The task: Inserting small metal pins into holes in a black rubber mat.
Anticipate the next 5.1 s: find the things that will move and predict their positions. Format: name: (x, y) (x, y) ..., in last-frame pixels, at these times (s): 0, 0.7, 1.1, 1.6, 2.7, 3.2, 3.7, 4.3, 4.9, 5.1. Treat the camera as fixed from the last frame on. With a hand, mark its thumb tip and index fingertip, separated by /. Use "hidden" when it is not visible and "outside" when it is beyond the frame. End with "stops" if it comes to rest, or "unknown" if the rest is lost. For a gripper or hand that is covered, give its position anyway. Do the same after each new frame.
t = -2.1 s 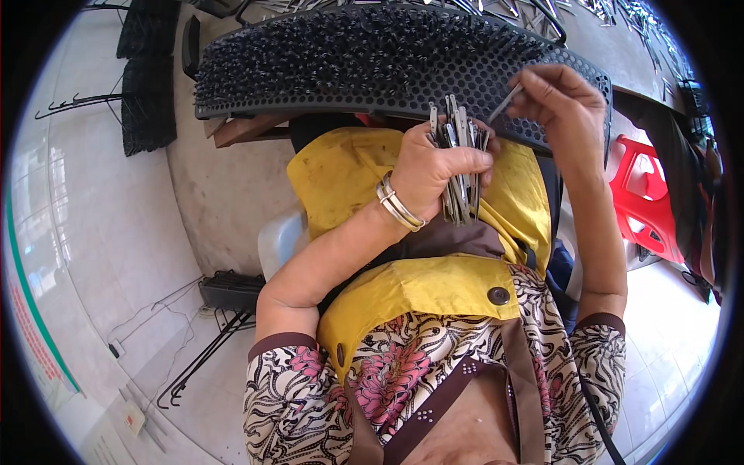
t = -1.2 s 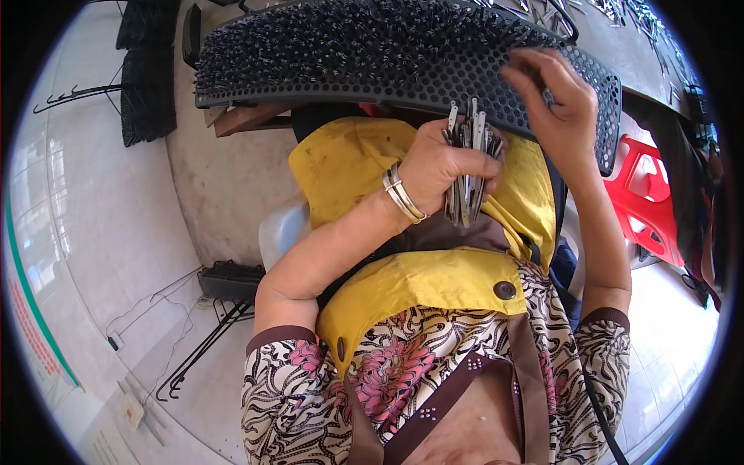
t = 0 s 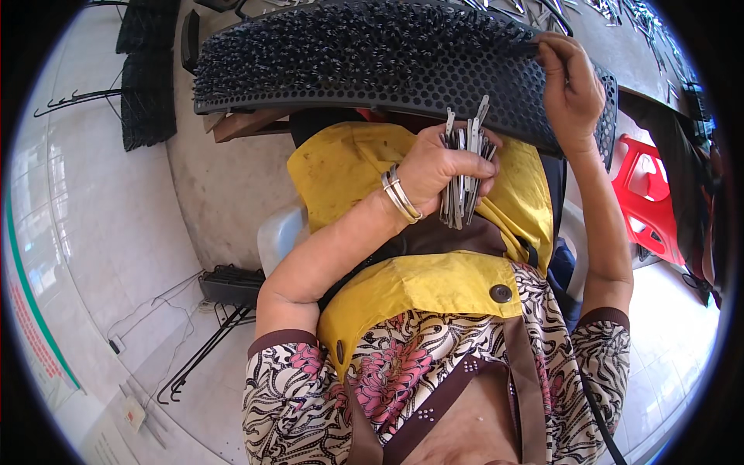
thin metal pin: (480, 116) (479, 118) (479, 118) (475, 118) (508, 89) (508, 51) hidden hidden hidden hidden
left hand: (491, 170)/(497, 145) (490, 171)/(495, 146) (488, 170)/(490, 148) (487, 169)/(490, 148) (486, 173)/(491, 149) (484, 167)/(489, 145) (483, 168)/(488, 147) (485, 169)/(490, 147) (491, 187)/(494, 169) (490, 188)/(495, 168)
right hand: (550, 47)/(547, 40) (529, 46)/(528, 37) (518, 34)/(513, 27) (512, 41)/(515, 35) (537, 73)/(533, 70) (528, 54)/(532, 48) (533, 48)/(529, 38) (510, 43)/(502, 30) (488, 143)/(484, 135) (516, 112)/(510, 108)

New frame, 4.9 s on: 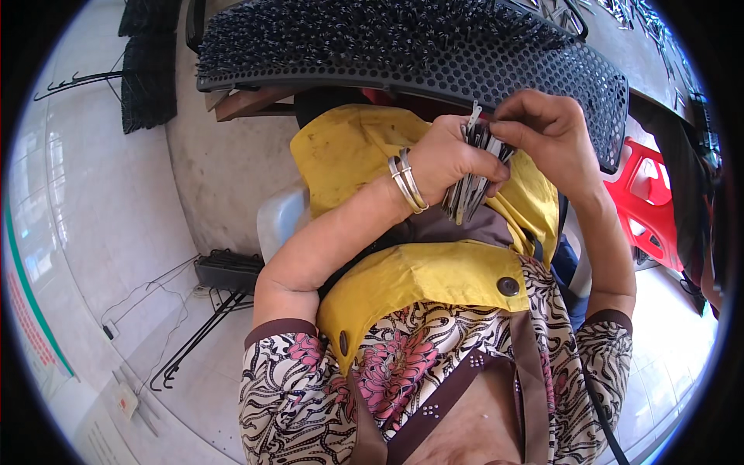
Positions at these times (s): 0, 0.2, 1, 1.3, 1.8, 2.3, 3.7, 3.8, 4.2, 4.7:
bundle of metal pins: (475, 169) (474, 169) (471, 154) (471, 156) (455, 161) (457, 162) (453, 166) (451, 166) (433, 159) (441, 160)
few thin metal pins: hidden (506, 125) (516, 59) (506, 65) (504, 39) hidden hidden hidden hidden hidden
thin metal pin: hidden hidden (520, 82) (513, 99) (493, 108) (496, 110) hidden hidden hidden hidden
left hand: (504, 175)/(507, 157) (503, 176)/(508, 156) (499, 148)/(501, 124) (502, 156)/(508, 131) (481, 158)/(486, 136) (482, 159)/(488, 138) (481, 165)/(488, 148) (478, 162)/(487, 146) (463, 150)/(472, 119) (466, 152)/(473, 131)
right hand: (502, 130)/(498, 123) (531, 102)/(525, 98) (552, 50)/(546, 44) (541, 57)/(536, 53) (531, 38)/(532, 32) (516, 44)/(514, 34) (501, 157)/(491, 121) (499, 157)/(487, 124) (515, 85)/(512, 60) (490, 35)/(487, 22)

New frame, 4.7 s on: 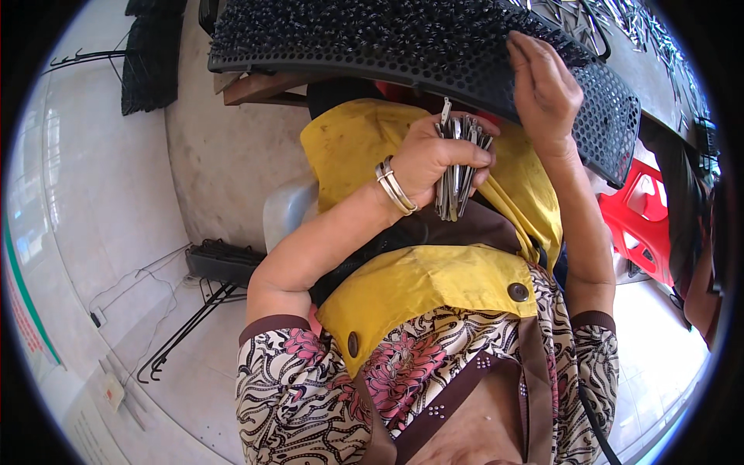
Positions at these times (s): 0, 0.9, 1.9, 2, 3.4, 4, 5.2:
bundle of metal pins: (460, 163) (469, 173) (468, 167) (469, 167) (462, 165) (458, 168) (456, 122)
left hand: (486, 157)/(493, 136) (495, 181)/(494, 172) (495, 170)/(505, 131) (494, 167)/(505, 131) (488, 161)/(498, 135) (484, 167)/(493, 138) (469, 117)/(462, 84)
right hand: (518, 45)/(518, 32) (476, 125)/(470, 114) (559, 57)/(553, 48) (553, 58)/(548, 48) (525, 63)/(524, 52) (501, 58)/(509, 57) (438, 176)/(441, 172)

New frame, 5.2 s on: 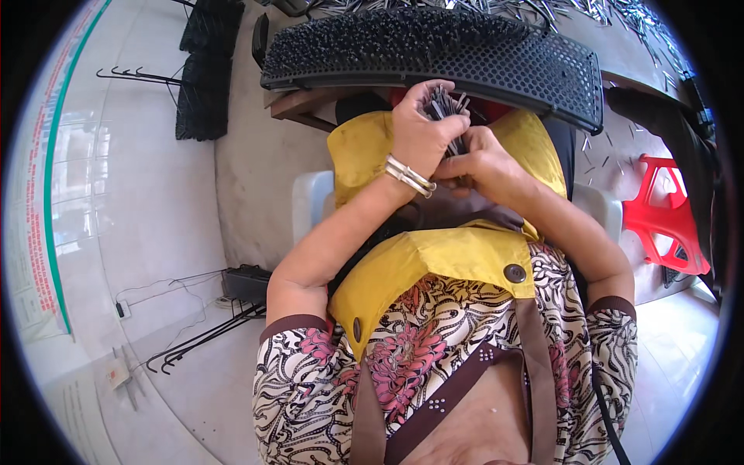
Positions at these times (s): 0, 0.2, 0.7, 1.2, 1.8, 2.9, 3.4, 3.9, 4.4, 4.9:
bundle of metal pins: (449, 122) (448, 109) (425, 104) (393, 109) (379, 170) (344, 158) (355, 158) (422, 136) (439, 146) (448, 153)
thin metal pin: hidden hidden hidden (410, 181) (410, 181) hidden (421, 158) hidden hidden hidden
left hand: (461, 117)/(451, 91) (452, 86)/(455, 70) (454, 100)/(447, 92) (386, 87)/(393, 89) (403, 169)/(394, 160) (358, 143)/(352, 141) (366, 140)/(367, 138) (438, 121)/(429, 117) (451, 134)/(448, 130) (466, 143)/(464, 132)
right hand: (437, 171)/(441, 168) (444, 142)/(443, 134) (416, 137)/(417, 128) (450, 146)/(436, 131) (448, 161)/(449, 153) (421, 193)/(409, 182) (444, 156)/(440, 151) (447, 119)/(446, 121) (459, 137)/(460, 140) (494, 103)/(473, 110)

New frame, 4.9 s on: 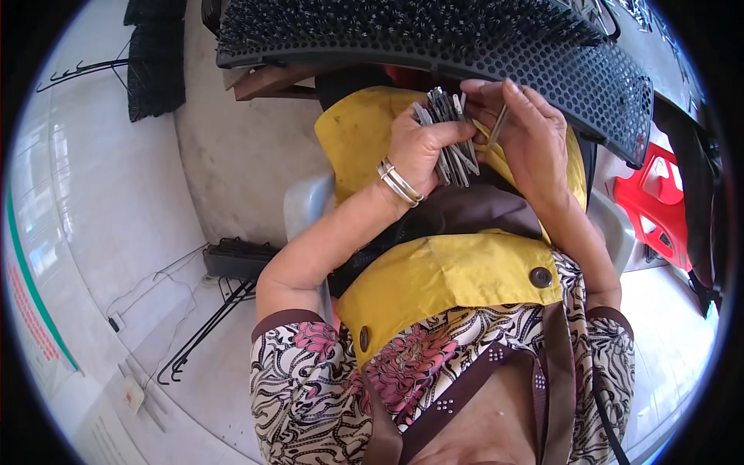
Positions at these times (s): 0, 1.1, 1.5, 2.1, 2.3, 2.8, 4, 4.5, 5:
bundle of metal pins: (449, 136) (443, 149) (441, 152) (443, 155) stops
thin metal pin: hidden (481, 125) (479, 126) (482, 128) (482, 130) (487, 140) hidden hidden hidden
left hand: (472, 127)/(468, 111) (469, 150)/(457, 128) (465, 151)/(450, 129) (467, 154)/(449, 127) (468, 155)/(450, 127) (474, 162)/(463, 134) (474, 159)/(471, 138) (473, 154)/(467, 132) (471, 149)/(462, 131)
right hand: (511, 84)/(484, 88) (506, 128)/(507, 111) (584, 69)/(586, 53) (543, 50)/(532, 22) (535, 57)/(525, 30) (501, 126)/(501, 112) (496, 128)/(495, 107) (552, 66)/(559, 54) (553, 55)/(558, 44)

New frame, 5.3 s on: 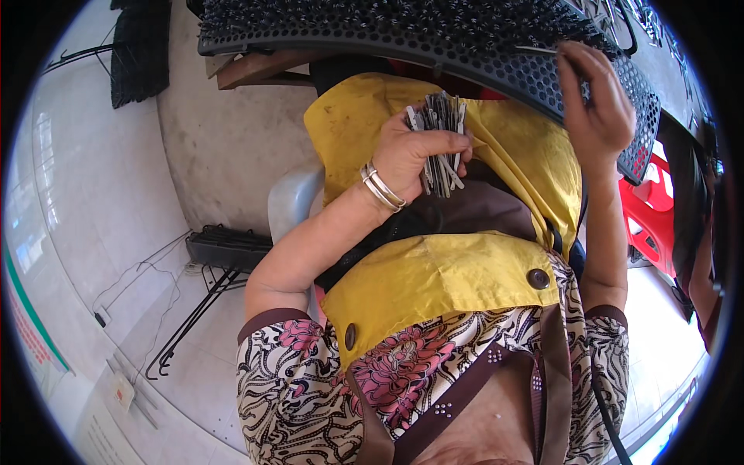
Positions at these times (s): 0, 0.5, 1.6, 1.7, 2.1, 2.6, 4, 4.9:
thin metal pin: hidden hidden (478, 125) (485, 133) (525, 55) hidden hidden hidden
left hand: (465, 142)/(459, 124) (465, 131)/(460, 119) (474, 149)/(470, 120) (479, 153)/(474, 123) (478, 151)/(469, 128) (471, 147)/(463, 128) stops
right hand: (562, 59)/(567, 49) (550, 69)/(551, 59) (483, 121)/(480, 112) (488, 126)/(486, 120) (559, 57)/(563, 43) (514, 59)/(514, 39) (512, 79)/(518, 59) (511, 56)/(510, 42)

